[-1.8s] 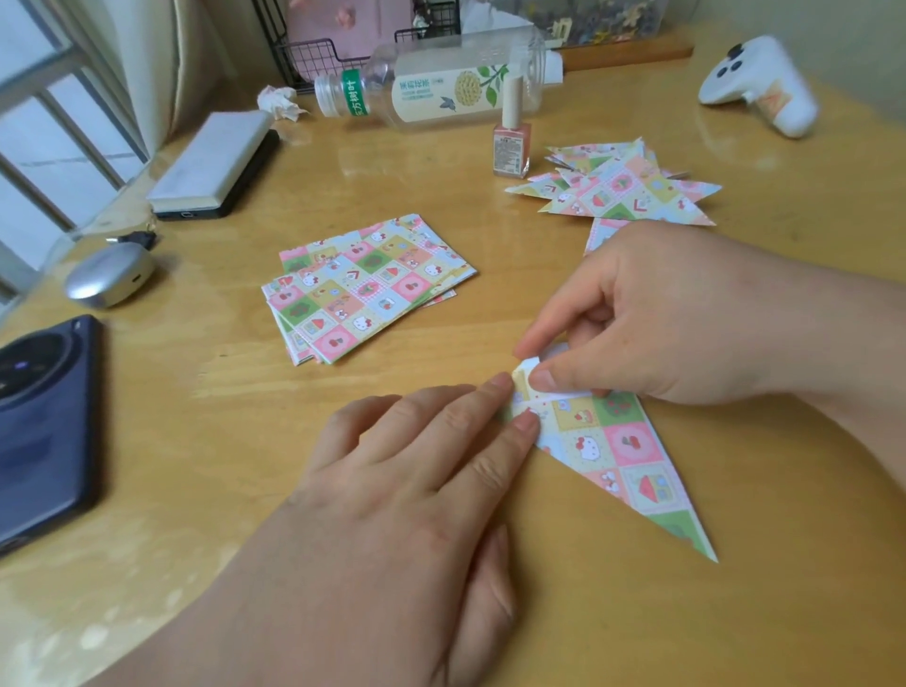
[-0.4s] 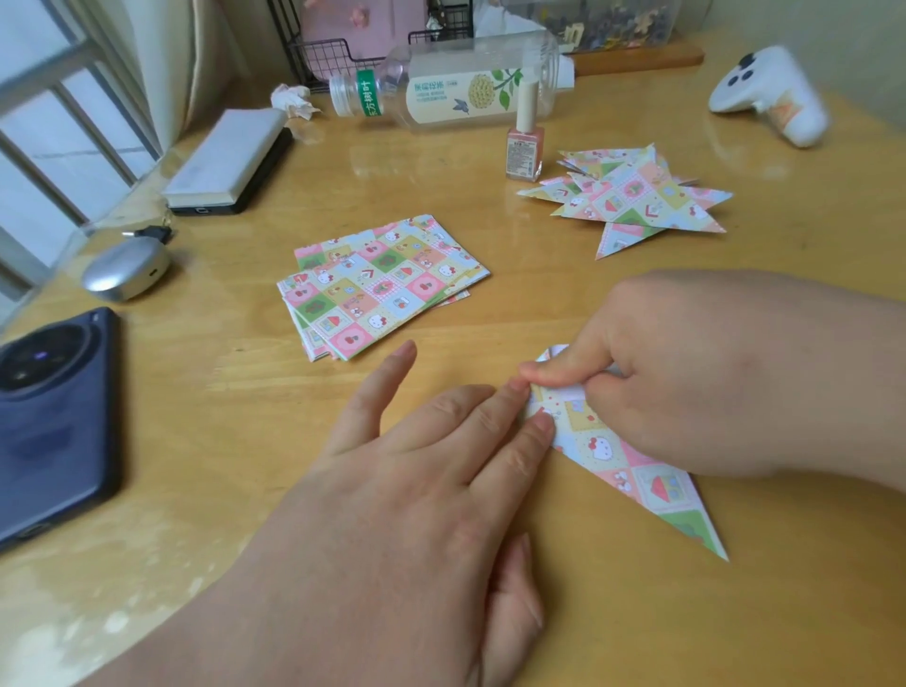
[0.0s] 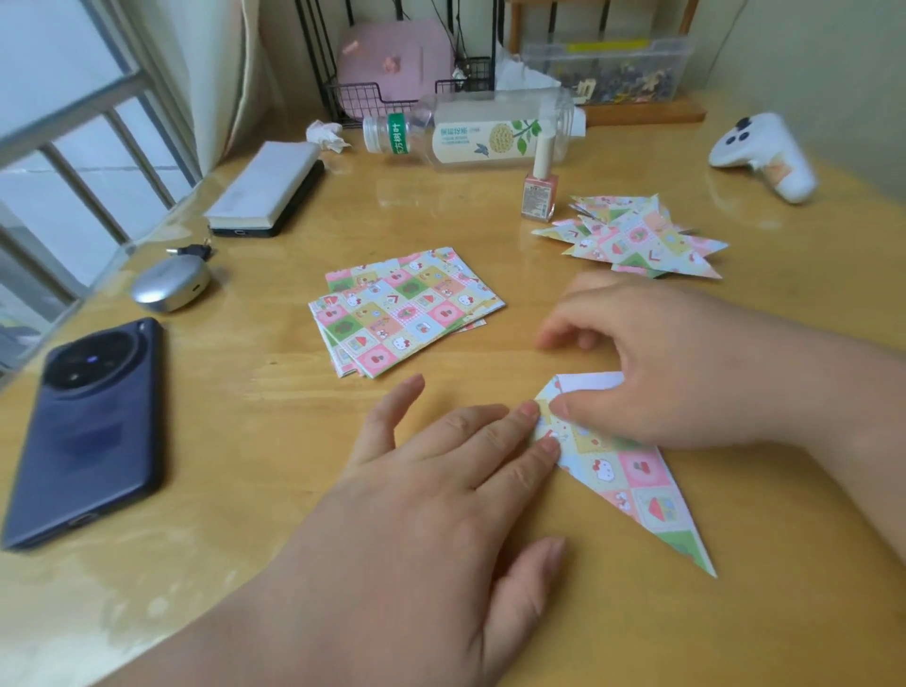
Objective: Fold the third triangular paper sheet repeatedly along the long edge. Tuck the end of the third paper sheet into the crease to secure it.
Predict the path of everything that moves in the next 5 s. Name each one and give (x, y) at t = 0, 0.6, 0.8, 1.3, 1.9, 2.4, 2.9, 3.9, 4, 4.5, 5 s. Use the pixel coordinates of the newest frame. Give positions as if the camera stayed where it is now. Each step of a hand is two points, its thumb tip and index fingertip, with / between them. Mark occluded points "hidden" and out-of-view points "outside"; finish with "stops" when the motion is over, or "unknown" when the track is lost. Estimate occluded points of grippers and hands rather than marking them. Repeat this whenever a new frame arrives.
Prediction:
folded pastel patterned origami paper: (620, 465) (568, 436) (541, 385) (544, 403) (538, 397) (585, 408) (591, 393) (579, 340) (580, 342) (576, 333) (582, 341)
left hand: (550, 545)/(542, 457) (549, 348)/(537, 368) (543, 311)/(545, 329) (552, 316)/(550, 333) (548, 320)/(540, 329) (495, 342)/(501, 371) (538, 349)/(540, 357) (510, 313)/(521, 318) (514, 314)/(514, 317) (511, 320)/(511, 298) (497, 310)/(509, 318)
right hand: (547, 403)/(534, 357) (550, 350)/(559, 358) (560, 311)/(559, 318) (555, 326)/(546, 332) (541, 329)/(532, 330) (565, 327)/(563, 339) (571, 313)/(570, 329) (563, 306)/(533, 306) (565, 304)/(536, 308) (577, 302)/(532, 276) (613, 310)/(581, 313)

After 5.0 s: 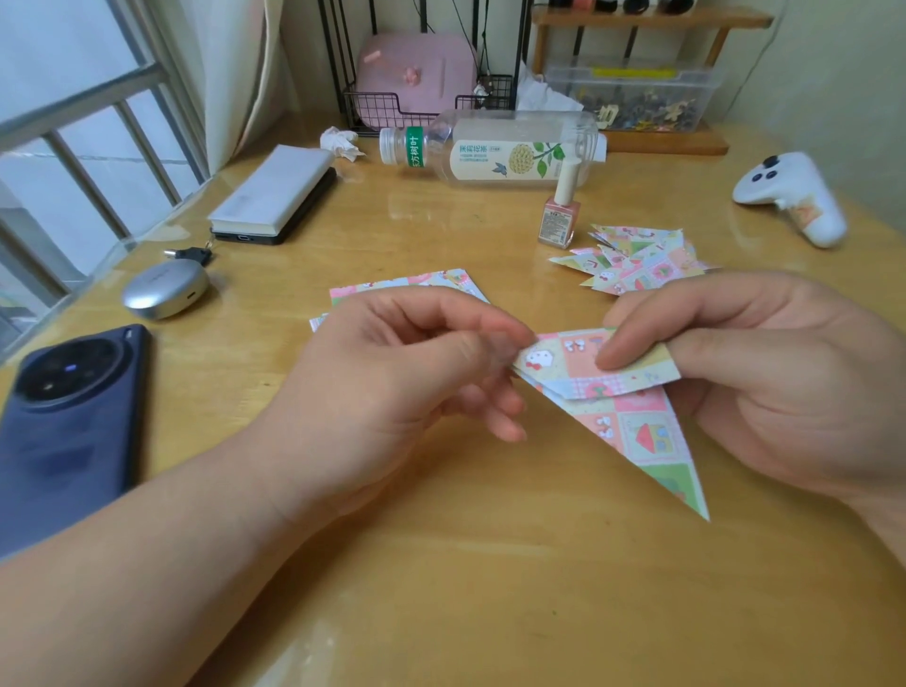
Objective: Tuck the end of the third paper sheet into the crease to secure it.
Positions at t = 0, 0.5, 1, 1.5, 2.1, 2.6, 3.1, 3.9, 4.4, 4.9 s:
folded pastel patterned origami paper: (612, 397) (590, 373) (578, 368) (572, 366) (578, 360) (593, 370) (575, 369) (575, 368) (600, 278) (583, 290)
left hand: (518, 354)/(532, 364) (527, 362)/(523, 341) (527, 376)/(525, 342) (534, 382)/(537, 349) (541, 359)/(553, 340) (546, 376)/(544, 353) (546, 390)/(544, 357) (538, 427)/(541, 411) (562, 361)/(538, 299) (592, 388)/(550, 441)
right hand: (646, 361)/(615, 366) (626, 330)/(641, 338) (606, 345)/(614, 338) (605, 372)/(622, 307) (576, 346)/(594, 288) (593, 336)/(615, 329) (587, 356)/(598, 366) (597, 362)/(611, 361) (574, 346)/(540, 353) (558, 381)/(600, 386)

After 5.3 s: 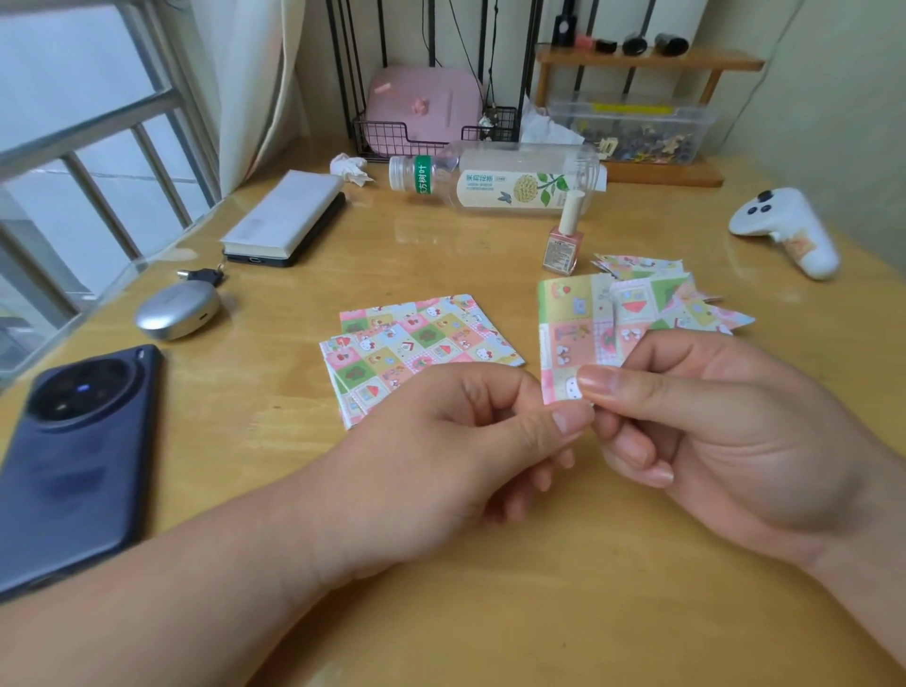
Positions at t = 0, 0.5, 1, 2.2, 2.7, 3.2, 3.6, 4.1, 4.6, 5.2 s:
folded pastel patterned origami paper: (595, 329) (505, 270) (522, 272) (529, 358) (514, 376) (528, 383) (529, 367) (547, 378) (529, 381) (547, 402)
left hand: (590, 411)/(570, 469) (544, 346)/(541, 425) (558, 343)/(555, 406) (459, 263)/(470, 314) (547, 397)/(560, 404) (500, 333)/(527, 372) (490, 348)/(509, 339) (514, 426)/(513, 301) (518, 356)/(498, 385) (542, 394)/(506, 338)
right hand: (592, 398)/(607, 420) (535, 424)/(540, 453) (558, 401)/(550, 435) (598, 441)/(624, 470) (604, 404)/(603, 421) (604, 413)/(572, 364) (596, 420)/(597, 400) (622, 403)/(612, 399) (630, 399)/(598, 382) (625, 384)/(587, 326)

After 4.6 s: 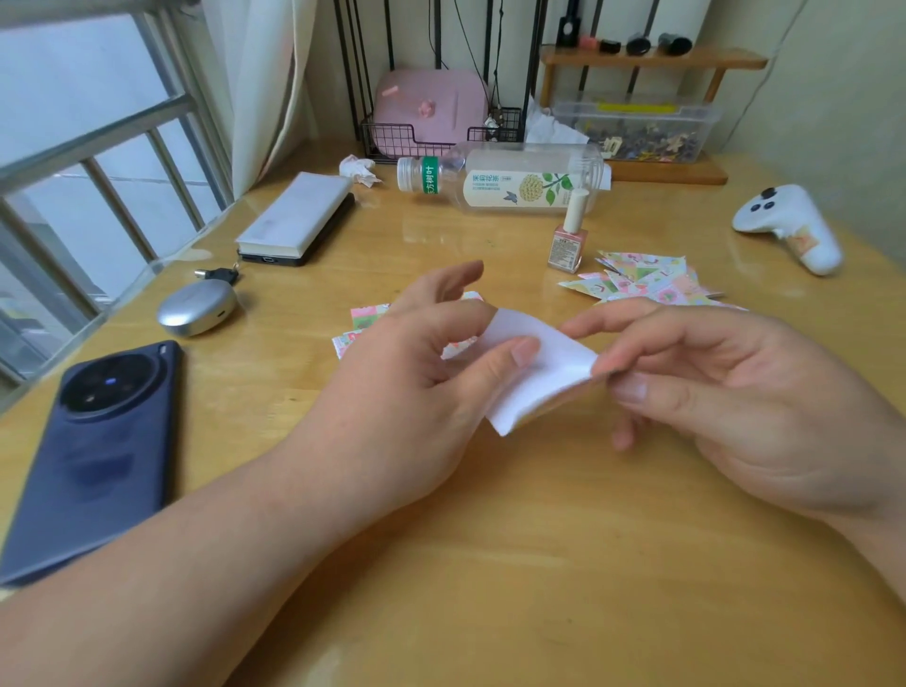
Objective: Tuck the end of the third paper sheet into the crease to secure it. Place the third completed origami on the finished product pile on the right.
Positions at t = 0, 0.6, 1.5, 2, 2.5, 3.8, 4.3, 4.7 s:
folded pastel patterned origami paper: (535, 371) (552, 391) (549, 415) (554, 435) (555, 438) (605, 512) (571, 460) (528, 401)
left hand: (524, 348)/(505, 376) (547, 383)/(513, 330) (542, 378)/(541, 360) (550, 410)/(563, 367) (582, 412)/(559, 387) (573, 395)/(566, 411) (539, 353)/(526, 383) (483, 316)/(485, 347)
right hand: (630, 385)/(600, 371) (626, 373)/(590, 318) (627, 417)/(607, 418) (601, 410)/(596, 342) (588, 396)/(595, 391) (594, 417)/(585, 434) (614, 409)/(599, 418) (672, 356)/(666, 377)

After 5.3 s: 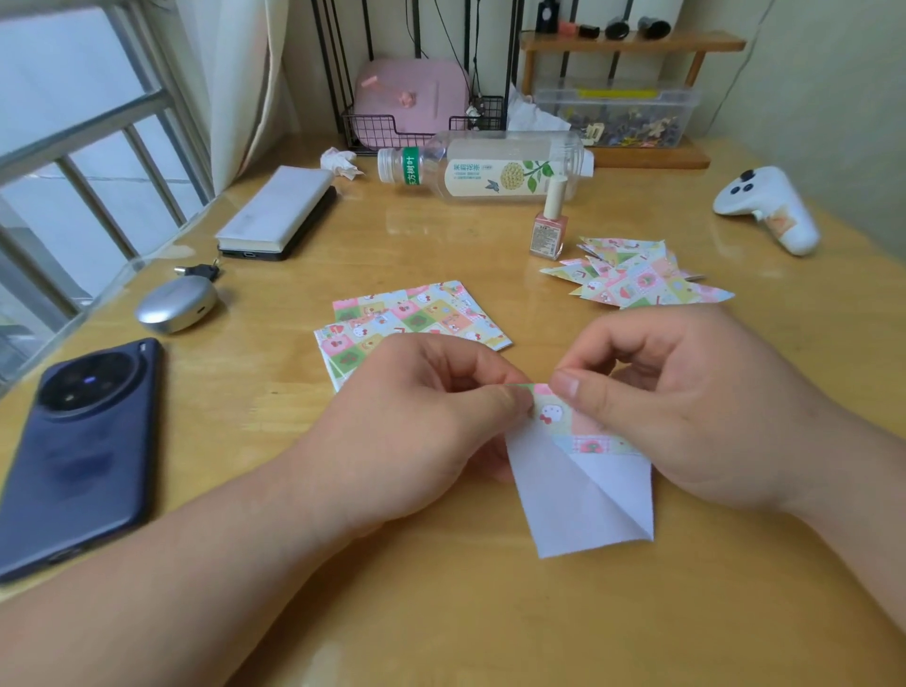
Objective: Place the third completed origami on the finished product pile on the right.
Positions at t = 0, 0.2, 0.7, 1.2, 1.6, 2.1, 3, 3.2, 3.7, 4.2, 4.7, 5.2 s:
folded pastel patterned origami paper: (580, 467) (585, 481) (597, 468) (607, 457) (597, 449) (585, 408) (621, 416) (605, 368) (587, 320) (563, 342) (551, 367) (543, 384)
left hand: (522, 397)/(531, 417) (505, 405)/(533, 428) (501, 410)/(502, 435) (536, 399)/(524, 430) (539, 404)/(534, 435) (520, 378)/(515, 416) (524, 444)/(541, 378) (550, 398)/(545, 391) (534, 370)/(516, 372) (533, 393)/(524, 342) (537, 375)/(532, 387) (540, 346)/(499, 406)
right hand: (553, 379)/(554, 390) (547, 396)/(565, 416) (611, 382)/(606, 383) (586, 397)/(578, 359) (551, 417)/(544, 317) (591, 415)/(580, 331) (590, 411)/(557, 391) (568, 406)/(552, 382) (576, 364)/(589, 353) (588, 334)/(636, 282) (567, 370)/(574, 296) (551, 383)/(555, 305)

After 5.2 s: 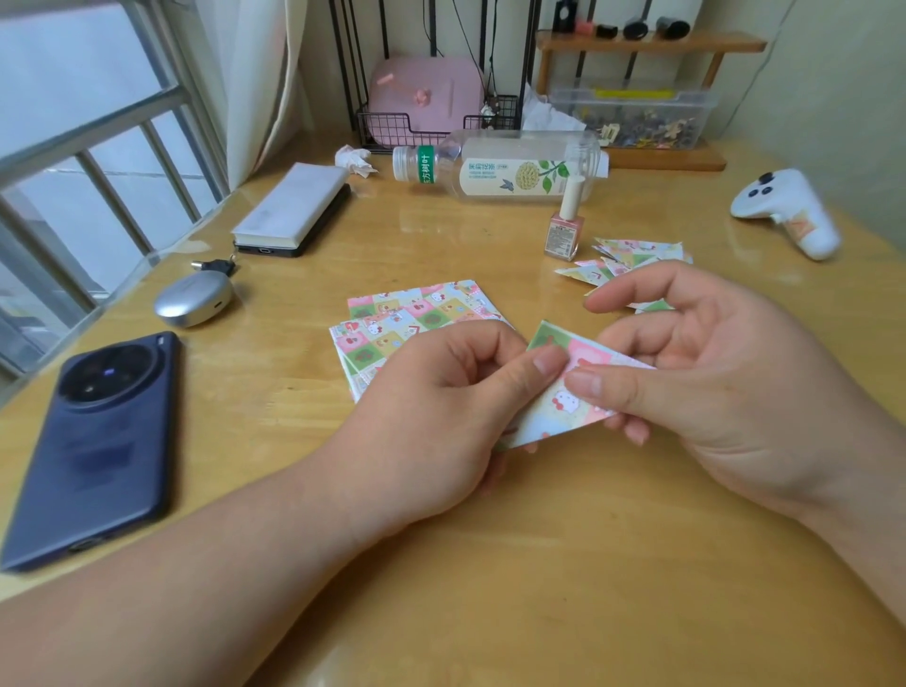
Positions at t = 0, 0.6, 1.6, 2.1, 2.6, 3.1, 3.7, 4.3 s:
folded pastel patterned origami paper: (563, 385) (592, 422) (568, 448) (630, 457) (588, 454) (574, 471) (572, 380) (568, 451)
left hand: (561, 347)/(519, 406) (603, 437)/(590, 461) (554, 406)/(567, 414) (522, 419)/(532, 441) (592, 437)/(582, 431) (592, 428)/(574, 450) (549, 354)/(558, 380) (563, 358)/(548, 390)
right hand: (573, 384)/(576, 306) (572, 397)/(587, 310) (581, 401)/(579, 412) (629, 418)/(632, 412) (564, 418)/(588, 414) (591, 423)/(583, 440) (664, 340)/(641, 351) (572, 378)/(586, 425)

